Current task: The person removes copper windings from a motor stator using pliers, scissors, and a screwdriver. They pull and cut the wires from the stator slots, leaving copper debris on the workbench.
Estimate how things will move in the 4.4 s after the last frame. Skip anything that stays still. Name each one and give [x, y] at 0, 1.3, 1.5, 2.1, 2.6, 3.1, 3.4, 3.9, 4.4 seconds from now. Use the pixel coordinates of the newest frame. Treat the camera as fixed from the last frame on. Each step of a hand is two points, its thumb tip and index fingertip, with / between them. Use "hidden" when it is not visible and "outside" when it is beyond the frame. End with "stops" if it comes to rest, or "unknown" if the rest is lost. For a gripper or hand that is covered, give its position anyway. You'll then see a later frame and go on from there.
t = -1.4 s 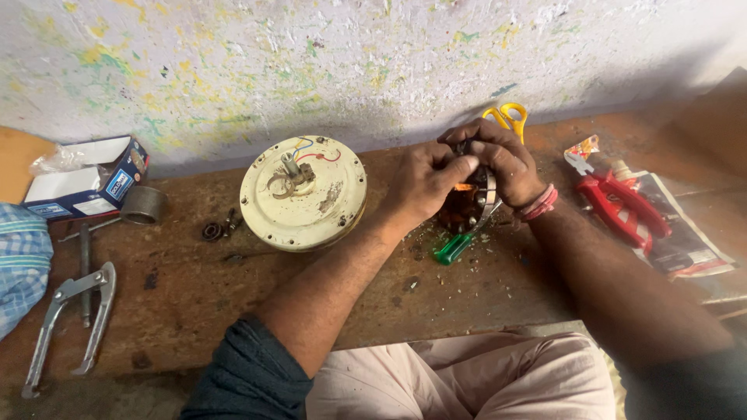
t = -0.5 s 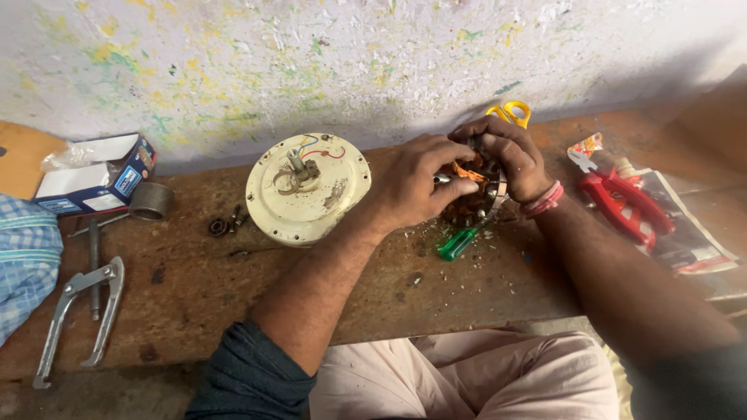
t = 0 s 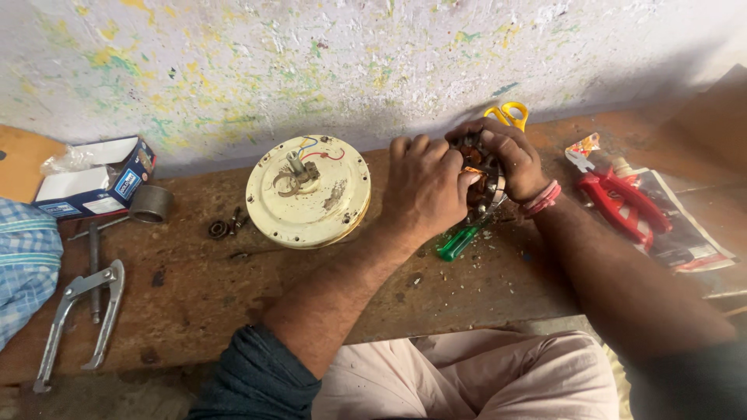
motor stator with copper windings: [479, 184] [459, 195] [458, 201] [460, 184] [458, 188] [457, 193] [457, 198] [457, 201] [458, 190]
red-handled pliers: [616, 197] [616, 197] [616, 197] [595, 196] [625, 152] [549, 232] [546, 229] [546, 229] [528, 210]
left hand: [474, 179]/[454, 168] [468, 161]/[461, 145] [467, 164]/[455, 145] [470, 184]/[464, 151] [468, 182]/[456, 159] [465, 187]/[462, 169] [470, 190]/[462, 176] [475, 198]/[467, 189] [463, 173]/[456, 168]
right hand: [491, 138]/[461, 132] [477, 153]/[466, 142] [472, 149]/[468, 146] [588, 224]/[610, 205] [625, 190]/[611, 167] [561, 253]/[557, 244] [556, 242]/[552, 242] [541, 239]/[545, 241] [546, 224]/[541, 199]

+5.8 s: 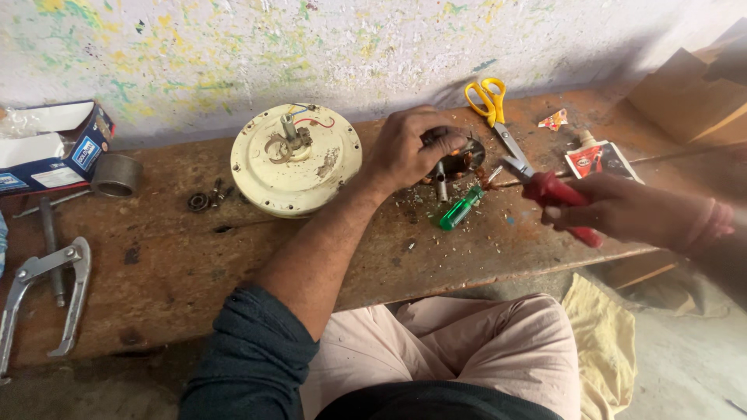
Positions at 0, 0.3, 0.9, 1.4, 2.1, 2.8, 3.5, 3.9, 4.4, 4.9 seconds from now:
red-handled pliers: [552, 194] [535, 198] [531, 192] [527, 209] [517, 198] [516, 195] [527, 195] [517, 193] [521, 186] [518, 184]
left hand: [464, 144]/[455, 134] [452, 136]/[449, 130] [457, 142]/[446, 144] [482, 162]/[461, 158] [473, 143]/[456, 142] [466, 137]/[449, 139] [479, 155]/[456, 150] [471, 143]/[447, 146] [470, 141]/[443, 143] [469, 139]/[450, 138]
right hand: [548, 218]/[559, 221] [545, 214]/[530, 213] [545, 196]/[522, 209] [528, 218]/[516, 229] [523, 231]/[516, 200] [523, 224]/[522, 208] [528, 199]/[515, 205] [515, 215]/[510, 197] [516, 206]/[523, 201] [512, 204]/[511, 183]

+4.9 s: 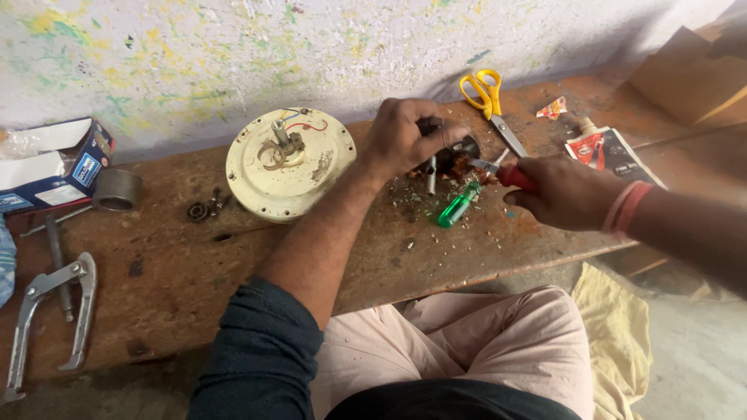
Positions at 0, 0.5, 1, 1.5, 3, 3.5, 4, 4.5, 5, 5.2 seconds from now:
motor stator with copper windings: [448, 150] [450, 150] [446, 151] [445, 146] [440, 130] stops
red-handled pliers: [512, 175] [520, 180] [508, 170] [595, 155] [615, 161] stops
left hand: [458, 133]/[441, 133] [461, 138]/[438, 136] [461, 139]/[441, 140] [455, 116]/[428, 127] [446, 100]/[419, 113] [432, 92]/[411, 107] [434, 94]/[412, 110] stops
right hand: [507, 195]/[506, 174] [516, 199]/[536, 205] [505, 190]/[503, 166] [588, 182]/[583, 160] [464, 130]/[463, 143] [460, 158]/[466, 122] [456, 140]/[460, 125] [461, 134]/[465, 130] [452, 130]/[471, 130] [454, 131]/[469, 139]

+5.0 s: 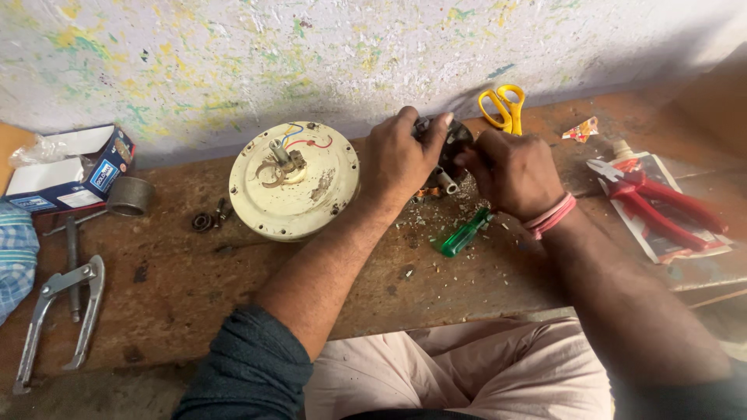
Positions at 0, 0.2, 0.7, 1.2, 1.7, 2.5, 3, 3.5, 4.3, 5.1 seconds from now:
motor stator with copper windings: [445, 152] [445, 154] [447, 156] [451, 155] [447, 158] [448, 179] [445, 181] [447, 182] [450, 174] [453, 175]
red-handled pliers: [648, 199] [648, 199] [648, 199] [648, 199] [648, 199] [618, 183] [537, 218] [517, 219] [513, 198] [511, 207]
left hand: [447, 121]/[422, 131] [449, 121]/[423, 132] [450, 124]/[424, 135] [453, 125]/[429, 134] [454, 127]/[429, 135] [459, 164]/[432, 159] [460, 171]/[440, 160] [461, 173]/[440, 160] [464, 158]/[446, 151] [466, 162]/[446, 159]
right hand: [462, 157]/[483, 158] [465, 158]/[482, 166] [475, 160]/[488, 161] [480, 161]/[495, 161] [482, 170]/[496, 140] [614, 213]/[613, 189] [555, 241]/[543, 231] [535, 221]/[517, 225] [551, 200]/[543, 182] [530, 222]/[542, 222]

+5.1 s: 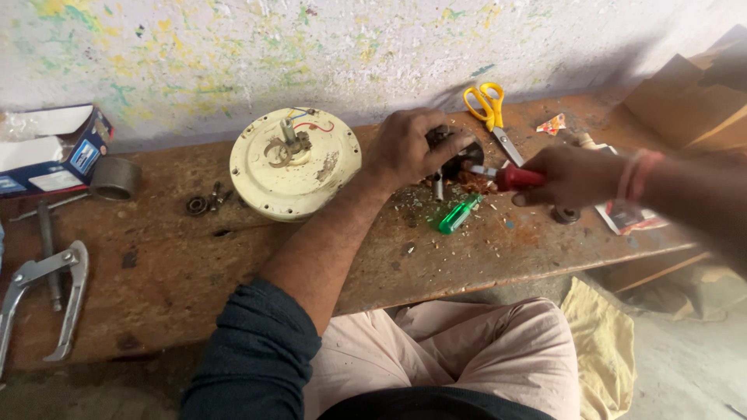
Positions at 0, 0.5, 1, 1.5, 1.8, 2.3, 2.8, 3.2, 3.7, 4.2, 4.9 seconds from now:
motor stator with copper windings: [453, 155] [443, 148] [449, 144] [449, 145] [451, 145] [441, 142] [439, 143] [441, 143] [440, 141] [442, 142] [447, 145]
red-handled pliers: [514, 177] [577, 156] [601, 177] stops
green-handled screwdriver: [462, 211] [462, 211] [462, 211] [456, 217] [468, 212] [561, 151] [523, 121] [512, 134] [492, 144] [486, 140] [526, 141]
left hand: [468, 141]/[444, 142] [452, 120]/[430, 125] [440, 122]/[431, 121] [449, 133]/[440, 126] [455, 150]/[441, 119] [448, 145]/[440, 119] [442, 145]/[435, 122] [443, 144]/[436, 121] [441, 142]/[433, 119] [444, 143]/[436, 118] [449, 146]/[445, 126]
right hand: [517, 200]/[525, 202] [572, 171]/[568, 157] [605, 200]/[582, 178] [485, 219]/[462, 190] [481, 212]/[479, 195] [538, 161]/[570, 133] [509, 124]/[549, 86] [501, 133]/[528, 117] [518, 150]/[500, 141] [512, 156]/[504, 145] [540, 151]/[528, 145]

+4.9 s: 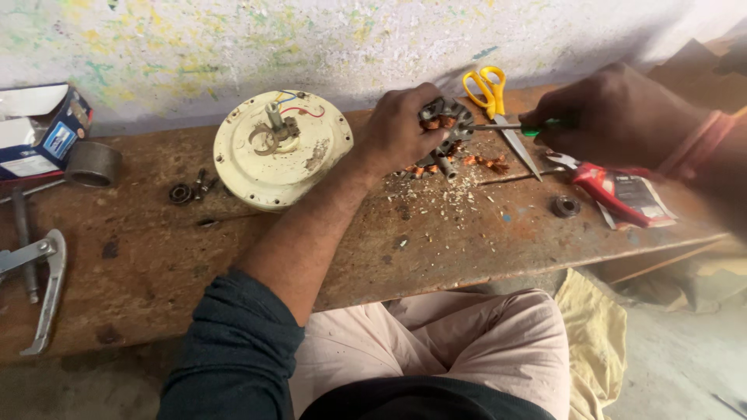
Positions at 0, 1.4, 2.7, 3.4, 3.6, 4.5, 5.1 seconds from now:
green-handled screwdriver: [528, 126] [498, 133] [540, 175] [546, 173] [547, 172] [517, 142] [531, 174]
left hand: [447, 131]/[443, 108] [448, 136]/[444, 114] [437, 145]/[434, 109] [445, 130]/[447, 132] [443, 129]/[440, 120] [438, 130]/[428, 108] [439, 132]/[430, 118]
right hand: [542, 137]/[530, 130] [542, 150]/[525, 144] [550, 182]/[558, 170] [555, 176]/[557, 171] [555, 176]/[556, 171] [535, 161]/[524, 148] [548, 176]/[539, 167]

